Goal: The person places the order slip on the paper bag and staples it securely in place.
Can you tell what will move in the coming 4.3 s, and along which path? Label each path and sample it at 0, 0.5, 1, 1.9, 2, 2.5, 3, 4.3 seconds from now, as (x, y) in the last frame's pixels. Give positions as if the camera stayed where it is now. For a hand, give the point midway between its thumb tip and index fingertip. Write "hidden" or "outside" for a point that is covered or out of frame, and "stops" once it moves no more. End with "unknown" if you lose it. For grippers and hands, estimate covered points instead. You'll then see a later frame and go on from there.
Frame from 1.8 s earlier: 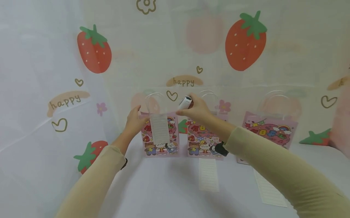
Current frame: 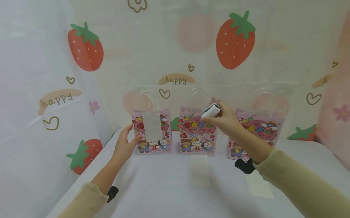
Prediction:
small white stapler: (211, 111) (221, 115) (231, 118) (251, 125) (254, 127) (262, 130) (267, 135) (281, 153)
left hand: (138, 128) (141, 132) (142, 137) (149, 143) (150, 143) (153, 145) (156, 148) (164, 151)
right hand: (202, 113) (210, 116) (218, 119) (238, 125) (240, 126) (248, 129) (252, 133) (266, 151)

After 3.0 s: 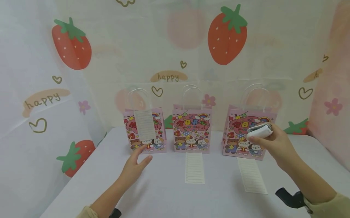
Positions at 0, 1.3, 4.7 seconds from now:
small white stapler: (260, 131) (274, 149) (284, 174)
left hand: (149, 147) (158, 151) (171, 162)
right hand: (245, 130) (259, 147) (280, 154)

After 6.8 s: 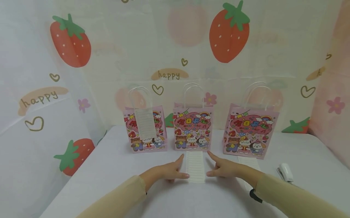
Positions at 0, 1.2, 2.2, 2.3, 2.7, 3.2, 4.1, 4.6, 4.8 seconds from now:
white lined order slip: (195, 167) (196, 167) (196, 166) (195, 166) (192, 166) (194, 163) (197, 156) (197, 151) (196, 146)
left hand: (183, 161) (186, 158) (187, 155) (186, 155) (184, 153) (184, 151) (187, 145) (186, 140) (185, 137)
right hand: (203, 159) (198, 158) (199, 159) (199, 160) (200, 153) (201, 143) (202, 138) (201, 134) (201, 131)

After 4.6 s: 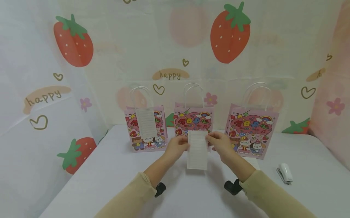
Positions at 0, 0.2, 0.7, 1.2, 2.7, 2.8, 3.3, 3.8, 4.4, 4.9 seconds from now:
white lined order slip: (197, 150) (197, 146) (196, 140) (196, 130) (193, 124) (194, 124) (194, 124) stops
left hand: (186, 139) (186, 136) (184, 126) (180, 111) (184, 108) (184, 109) (183, 111) (185, 112) (188, 111) (188, 113)
right hand: (202, 134) (202, 131) (201, 126) (202, 120) (200, 108) (201, 105) (197, 108) (198, 110) (198, 110) (204, 109)

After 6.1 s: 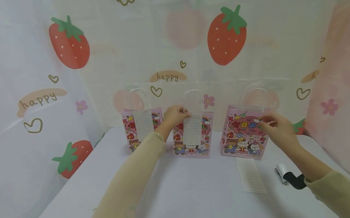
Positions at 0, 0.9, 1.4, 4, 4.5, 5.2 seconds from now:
small white stapler: (282, 174) (282, 174) (282, 174) (280, 173) (278, 170) (277, 161)
right hand: (253, 120) (267, 134) (271, 140) (270, 167) (269, 164) (266, 154)

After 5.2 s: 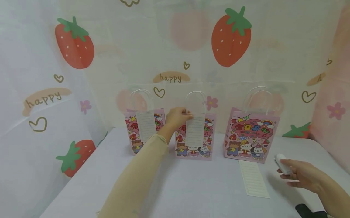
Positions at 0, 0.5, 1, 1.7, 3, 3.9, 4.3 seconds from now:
small white stapler: (283, 165) (282, 159) (277, 154) (265, 150) (249, 136) (227, 122) (216, 120)
right hand: (270, 158) (270, 152) (266, 148) (255, 141) (237, 129) (218, 121) (208, 119)

